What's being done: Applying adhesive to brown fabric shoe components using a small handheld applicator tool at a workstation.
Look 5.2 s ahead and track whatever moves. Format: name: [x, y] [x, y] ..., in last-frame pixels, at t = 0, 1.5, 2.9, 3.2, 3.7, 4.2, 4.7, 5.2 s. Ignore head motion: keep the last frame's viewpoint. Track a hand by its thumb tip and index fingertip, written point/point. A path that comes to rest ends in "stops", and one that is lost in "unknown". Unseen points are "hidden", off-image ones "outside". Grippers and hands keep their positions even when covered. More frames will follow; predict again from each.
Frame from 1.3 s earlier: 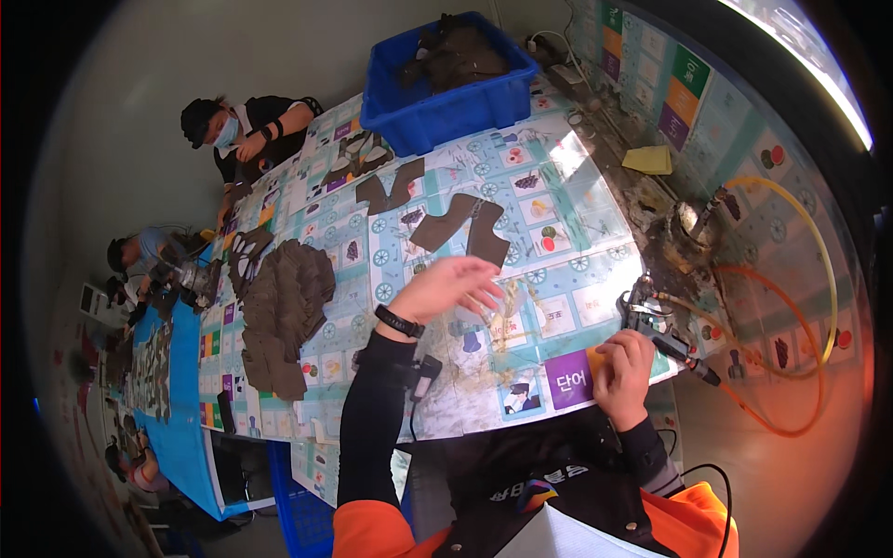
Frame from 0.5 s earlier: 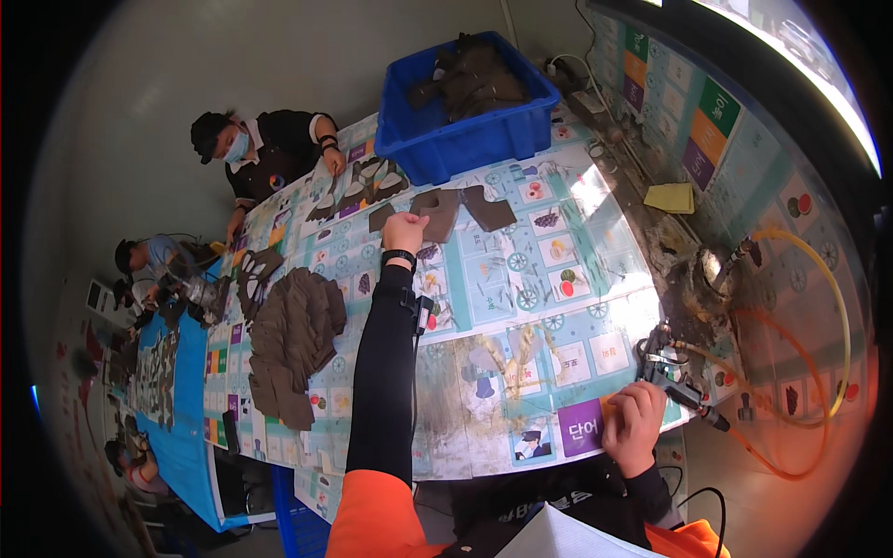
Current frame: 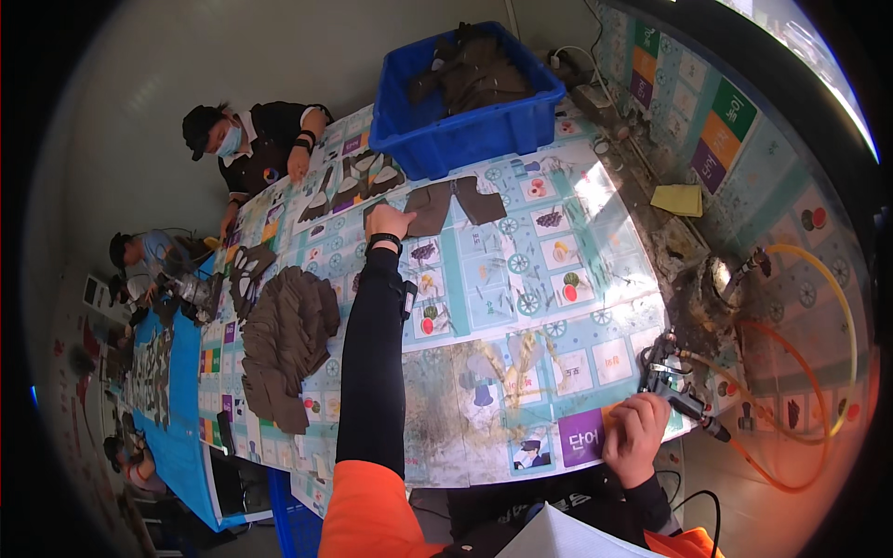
brown V-shaped fabric piece: hidden [279, 394] [491, 405] [508, 385] [504, 390] stops
black adhesive spray gun with hoses: [674, 386] [674, 386] [674, 386] [674, 386] [674, 386] [676, 367] [635, 361] [664, 387]
left hand: [415, 216]/[401, 219] [274, 382]/[264, 383] [469, 387]/[454, 378] [489, 382]/[461, 367] [475, 390]/[440, 366] [423, 430]/[419, 423] [392, 436]/[379, 424] [281, 381]/[259, 343]
right hand: [620, 425]/[620, 415] [632, 400]/[631, 400] [542, 368]/[539, 356] [535, 331]/[536, 314] [566, 320]/[567, 298] [690, 386]/[687, 350] [671, 367]/[647, 343] [693, 396]/[676, 371]

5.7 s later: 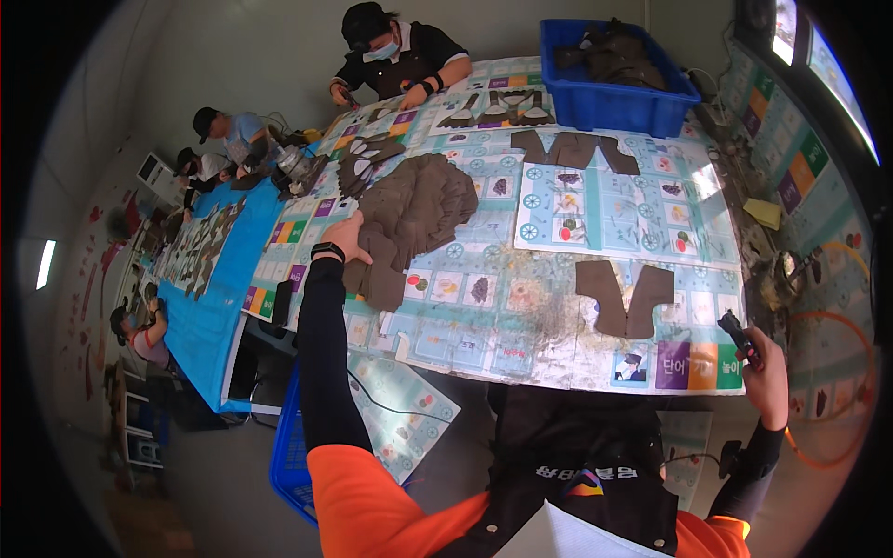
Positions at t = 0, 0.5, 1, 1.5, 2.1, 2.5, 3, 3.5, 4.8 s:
black adhesive spray gun with hoses: [741, 342] [741, 326] [738, 318] [655, 267] [635, 253] [637, 262] [645, 276] [650, 299] [672, 276]
small stack of brown fabric pieces: [374, 268] [314, 241] [372, 296] [393, 294] stops
left hand: [369, 266]/[358, 222] [287, 246]/[287, 245] [354, 304]/[326, 297] [510, 327]/[513, 318] stops
right hand: [753, 366]/[746, 340] [754, 355]/[745, 324] [739, 342]/[740, 311] [667, 292]/[661, 272] [650, 274]/[643, 258] [657, 286]/[648, 267] [661, 298]/[651, 279] [672, 321]/[662, 301] [683, 299]/[680, 280]

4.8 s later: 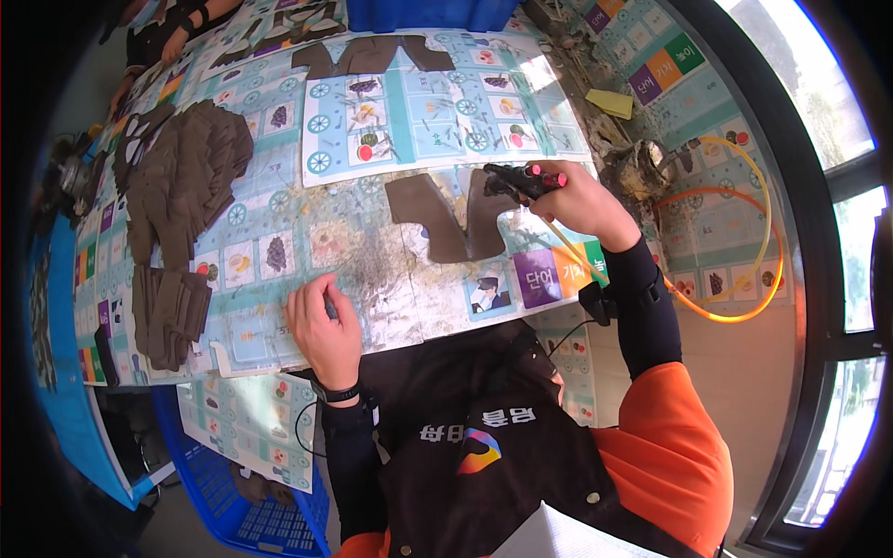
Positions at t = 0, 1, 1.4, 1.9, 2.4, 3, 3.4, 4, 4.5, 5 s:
brown V-shaped fabric piece: [455, 225] [455, 225] [455, 225] [455, 225] [455, 225] [514, 47] [381, 55] [429, 56] [452, 53] [452, 53]
black adhesive spray gun with hoses: [522, 181] [519, 233] [521, 241] [560, 224] [596, 234] [610, 243] stops
left hand: [331, 289]/[332, 278] [330, 286]/[330, 277] [327, 286]/[328, 277] [352, 273]/[348, 264] [430, 252]/[416, 244] [488, 41]/[481, 39] [411, 56]/[409, 59] [422, 53]/[411, 56] [152, 287]/[131, 296] [147, 309]/[133, 319]
right hand: [536, 203]/[526, 182] [539, 253]/[521, 223] [539, 262]/[519, 231] [565, 249]/[551, 226] [578, 250]/[596, 221] [552, 271]/[557, 257] [545, 279]/[547, 265] [546, 279]/[546, 269] [556, 264]/[556, 258] [561, 258]/[562, 256]

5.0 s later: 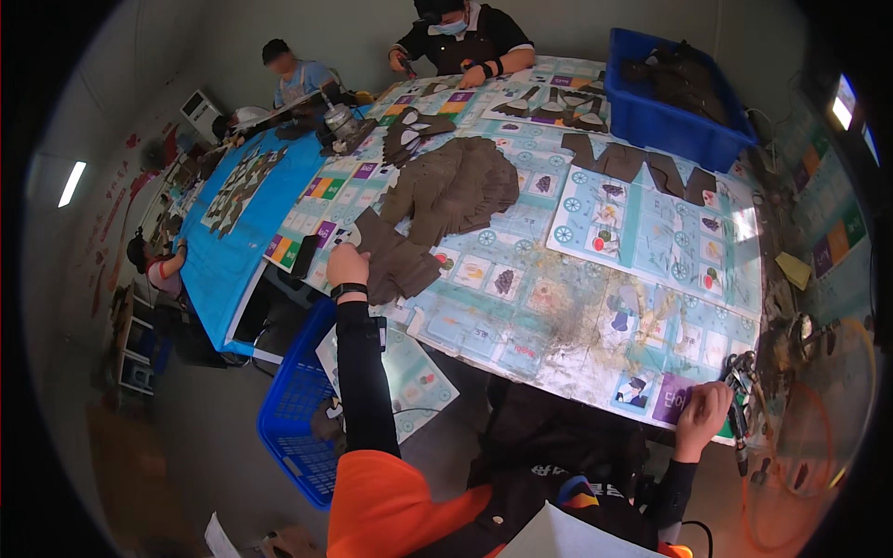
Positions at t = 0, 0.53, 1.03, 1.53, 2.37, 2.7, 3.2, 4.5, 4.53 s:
brown V-shaped fabric piece: [386, 248] [625, 212] [654, 321] [647, 321] [638, 315] stops
colorful printed card sheet: hidden hidden [353, 182] [353, 182] [340, 192] [332, 188] [332, 196] [757, 147] [754, 150]
colorful printed card sheet: hidden hidden hidden hidden [351, 201] [346, 195] [456, 171] [264, 332] [267, 333]
left hand: [369, 251]/[350, 249] [554, 206]/[546, 205] [617, 313]/[605, 314] [606, 322]/[591, 312] [323, 232]/[324, 235] [317, 226]/[317, 225] [329, 305]/[322, 289] [329, 281]/[330, 269] [330, 281]/[331, 269]
right hand: [700, 394]/[701, 392] [695, 397]/[696, 391] [692, 398]/[693, 393] [696, 394]/[696, 393] [707, 388]/[706, 390] [705, 391]/[705, 392] [613, 357]/[608, 344] [698, 164]/[706, 152] [698, 166]/[705, 153]

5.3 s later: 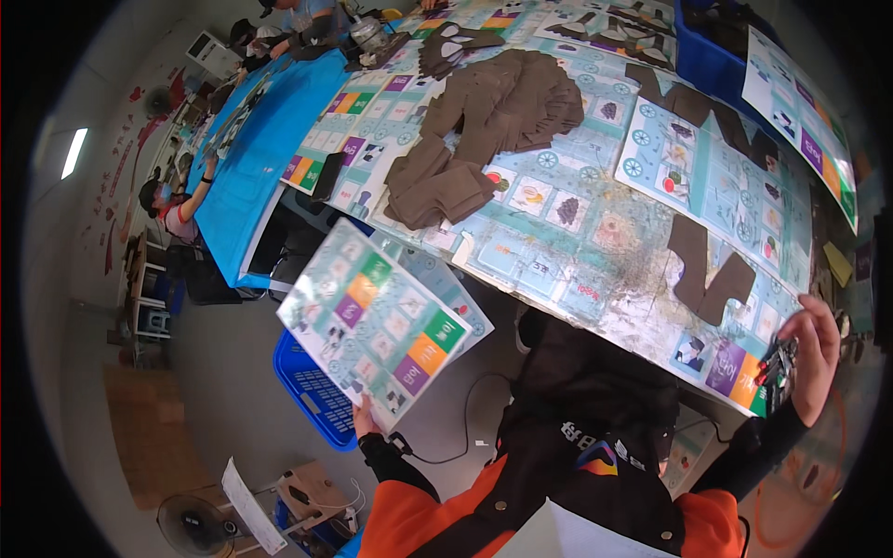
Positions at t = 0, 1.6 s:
black adhesive spray gun with hoses: [776, 374] [768, 356]
colorful printed card sheet: [373, 321] [429, 316]
left hand: [364, 392]/[361, 385] [498, 222]/[497, 208]
right hand: [802, 317]/[797, 296] [759, 396]/[782, 356]

